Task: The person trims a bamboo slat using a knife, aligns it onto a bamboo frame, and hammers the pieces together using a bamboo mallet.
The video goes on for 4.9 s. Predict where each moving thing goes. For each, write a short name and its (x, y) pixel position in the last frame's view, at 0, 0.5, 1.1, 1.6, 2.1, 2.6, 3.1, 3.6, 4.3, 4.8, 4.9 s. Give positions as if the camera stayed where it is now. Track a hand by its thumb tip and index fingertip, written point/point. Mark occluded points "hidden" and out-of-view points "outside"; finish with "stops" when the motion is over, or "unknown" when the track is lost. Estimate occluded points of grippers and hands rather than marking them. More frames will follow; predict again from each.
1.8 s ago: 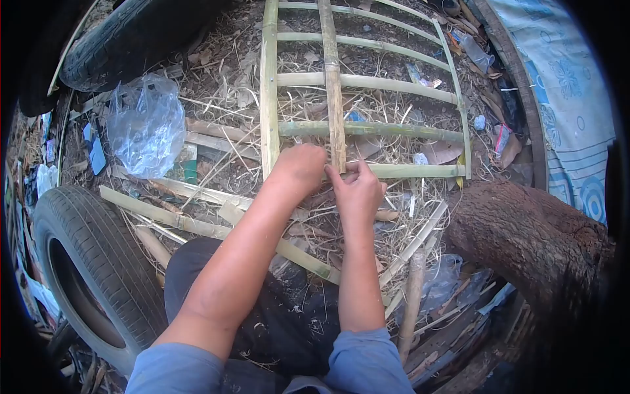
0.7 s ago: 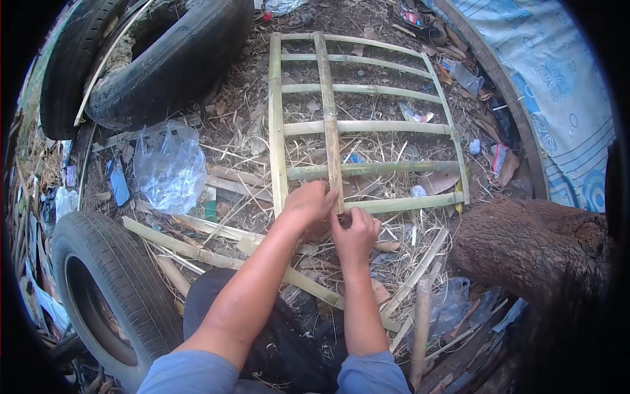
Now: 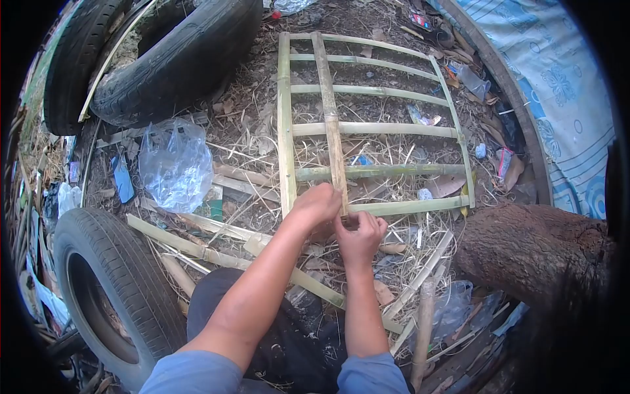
right hand: (337, 215)/(350, 219) (335, 216)/(348, 221) (347, 227)/(359, 221) (349, 219)/(365, 221) (335, 204)/(346, 199) (337, 202)/(349, 207) (336, 203)/(348, 209) (334, 209)/(347, 208) (391, 239)/(398, 235) (386, 244)/(404, 234) (386, 245)/(404, 233)

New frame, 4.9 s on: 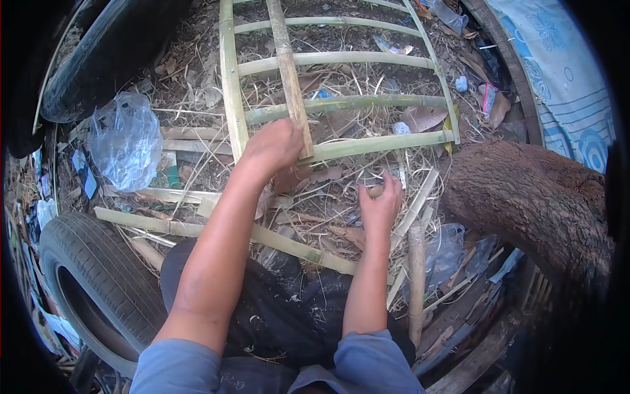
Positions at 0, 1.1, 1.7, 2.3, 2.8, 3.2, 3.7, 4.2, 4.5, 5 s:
small pale gray stone: (401, 129) (392, 156) (326, 171) (323, 173) (322, 176) (315, 175) (313, 175) hidden hidden hidden
left hand: (298, 126)/(290, 136) (303, 120)/(292, 134) (304, 132)/(296, 139) (304, 133)/(297, 142) (302, 133)/(295, 140) (296, 135)/(287, 142) (297, 136)/(286, 143) (296, 136)/(287, 145) (298, 139)/(286, 144) (290, 147)/(297, 144)
right hand: (362, 188)/(382, 174) (381, 159)/(402, 150) (310, 174)/(330, 160) (305, 174)/(326, 167) (307, 178)/(324, 168) (301, 178)/(317, 167) (296, 178)/(316, 171) (324, 183)/(334, 170) (337, 185)/(360, 154) (284, 108)/(307, 79)

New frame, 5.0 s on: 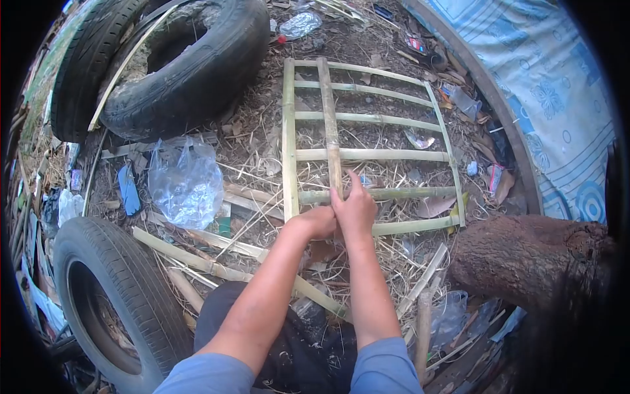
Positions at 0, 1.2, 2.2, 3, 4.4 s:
tan bamboo slat: (332, 141) (330, 143) (333, 150) (338, 156) (334, 143)
left hand: (334, 222)/(338, 219) (320, 215)/(320, 198) (340, 216)/(343, 179) stops
right hand: (333, 190)/(353, 169) (332, 191)/(343, 181) (346, 236)/(363, 212) (427, 293)/(445, 284) (367, 140)/(368, 139)

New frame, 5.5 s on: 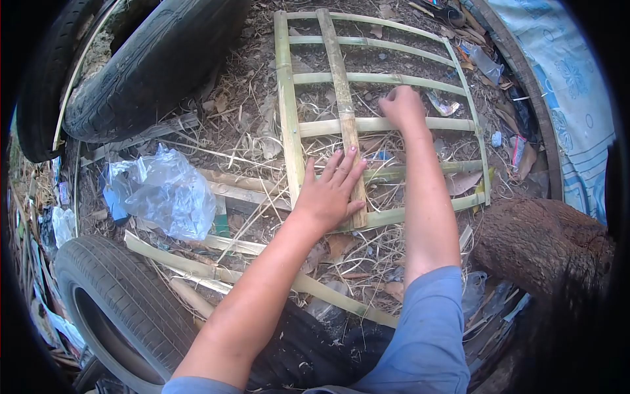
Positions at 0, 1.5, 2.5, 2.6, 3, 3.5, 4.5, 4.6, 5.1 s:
thick bamboo tube mallet: (443, 321) (443, 321) (443, 321) (443, 321) (443, 321) (443, 321) (439, 311) (439, 312) (429, 293)
right hand: (384, 102)/(390, 102) (362, 222)/(363, 221) (365, 226)/(365, 225) (366, 225)/(366, 224) (366, 229)/(365, 227) (366, 234)/(363, 222) (428, 342)/(445, 335) (427, 346)/(437, 340) (423, 338)/(439, 322)

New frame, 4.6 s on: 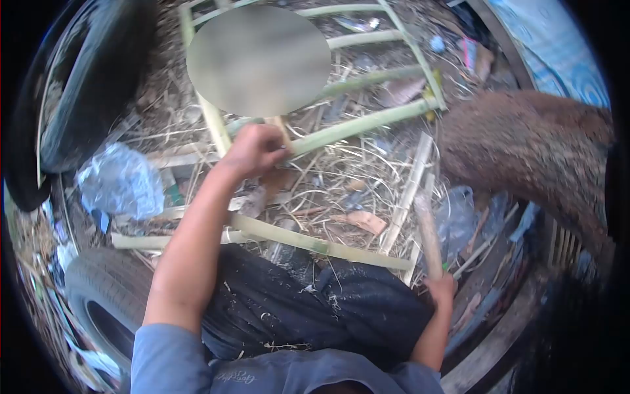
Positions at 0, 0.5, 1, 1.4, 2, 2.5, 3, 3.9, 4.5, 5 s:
thick bamboo tube mallet: (430, 241) (394, 215) (353, 189) (349, 189) (351, 190) (356, 188) (356, 182) (346, 186) (356, 174) (346, 185)
left hand: (283, 153)/(275, 149) (285, 154)/(279, 151) (282, 155)/(278, 151) (281, 154)/(277, 151) (279, 156)/(274, 152) (281, 158)/(279, 140) (287, 164)/(281, 118) stops
right hand: (425, 281)/(436, 273) (401, 269)/(415, 246) (380, 241)/(391, 213) (381, 241)/(390, 213) (381, 243)/(389, 218) stops

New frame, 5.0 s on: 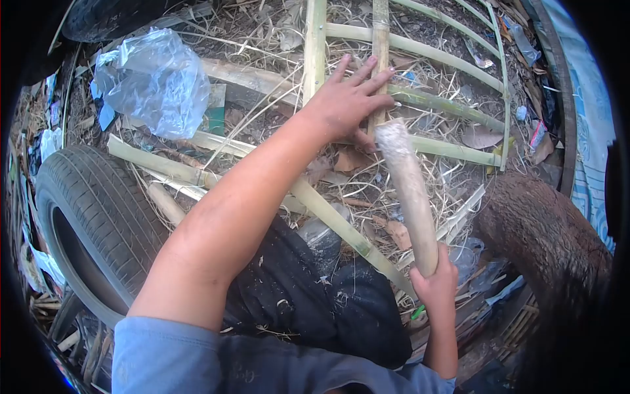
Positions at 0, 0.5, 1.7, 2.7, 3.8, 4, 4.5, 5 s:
thick bamboo tube mallet: (412, 199) (404, 202) (435, 199) (414, 201) (413, 194) (411, 195) (422, 194) (439, 213)
left hand: (366, 148)/(389, 102) (366, 144)/(391, 101) (369, 145)/(391, 96) (368, 146)/(399, 89) (368, 149)/(399, 91) (365, 146)/(398, 90) (367, 144)/(399, 83) (364, 150)/(398, 90)
right hand: (417, 265)/(432, 246) (410, 268)/(424, 251) (410, 266)/(427, 248) (412, 261)/(430, 244) (417, 257)/(429, 240) (416, 254)/(432, 240) (420, 254)/(434, 239) (406, 257)/(423, 241)

